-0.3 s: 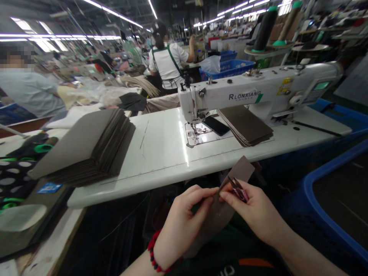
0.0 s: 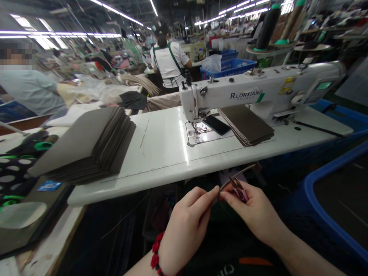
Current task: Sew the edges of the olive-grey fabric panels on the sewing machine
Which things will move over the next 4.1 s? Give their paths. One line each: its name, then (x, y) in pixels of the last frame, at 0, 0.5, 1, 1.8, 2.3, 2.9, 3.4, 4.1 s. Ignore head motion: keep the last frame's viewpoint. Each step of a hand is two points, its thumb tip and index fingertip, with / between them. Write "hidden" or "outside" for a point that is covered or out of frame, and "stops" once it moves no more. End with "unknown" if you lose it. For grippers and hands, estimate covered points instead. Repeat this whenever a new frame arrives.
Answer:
olive-grey fabric panel: (222, 189) (220, 208) (221, 191) (223, 220) (226, 218) (219, 199) (219, 213) (186, 210)
pink thread snips: (239, 190) (235, 190) (236, 196) (235, 209) (241, 194) (237, 203) (232, 194) (206, 144)
left hand: (209, 204)/(221, 188) (211, 203)/(220, 196) (211, 208)/(220, 189) (217, 210)/(221, 214) (218, 211)/(223, 216) (214, 209)/(220, 204) (213, 206)/(217, 210) (169, 211)/(174, 211)
right hand: (224, 193)/(223, 197) (222, 196)/(224, 200) (222, 197)/(225, 204) (230, 214)/(232, 216) (228, 208)/(232, 209) (223, 203)/(225, 209) (222, 205)/(224, 207) (207, 148)/(205, 141)

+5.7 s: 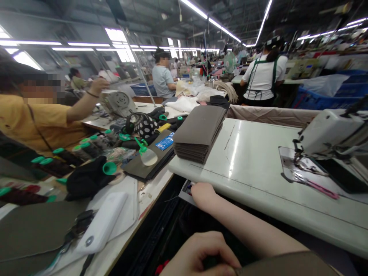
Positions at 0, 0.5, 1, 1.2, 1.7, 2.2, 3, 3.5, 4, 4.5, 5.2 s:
olive-grey fabric panel: (279, 267) outside (263, 262) (263, 254) outside outside outside outside outside outside outside
red lighter: hidden (193, 196) (296, 207) outside (327, 275) outside (345, 272) outside outside outside outside
left hand: outside/(241, 275) outside (235, 238)/(233, 234) (252, 234)/(251, 227) (308, 261)/(306, 254) (335, 274)/(322, 259) outside/(324, 258) outside/(320, 254) outside/(316, 250) outside/(317, 251) outside/(320, 253)

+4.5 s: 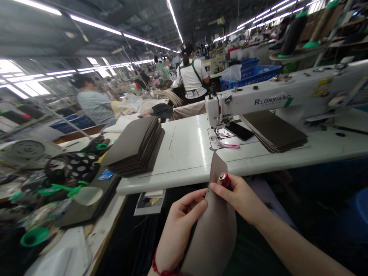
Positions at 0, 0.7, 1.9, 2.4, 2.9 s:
olive-grey fabric panel: (214, 222) (214, 227) (23, 82) (126, 135) (127, 137)
red lighter: (225, 182) (224, 188) (194, 176) (146, 197) hidden
small grey drawer: (150, 202) (150, 202) (150, 202) (150, 202) (143, 207)
left hand: (206, 203)/(205, 190) (206, 203)/(205, 190) (6, 91)/(8, 79) (119, 155)/(129, 145) (132, 158)/(129, 148)
right hand: (213, 185)/(223, 192) (213, 192)/(221, 196) (190, 169)/(190, 171) (153, 197)/(148, 196) (150, 206)/(144, 204)

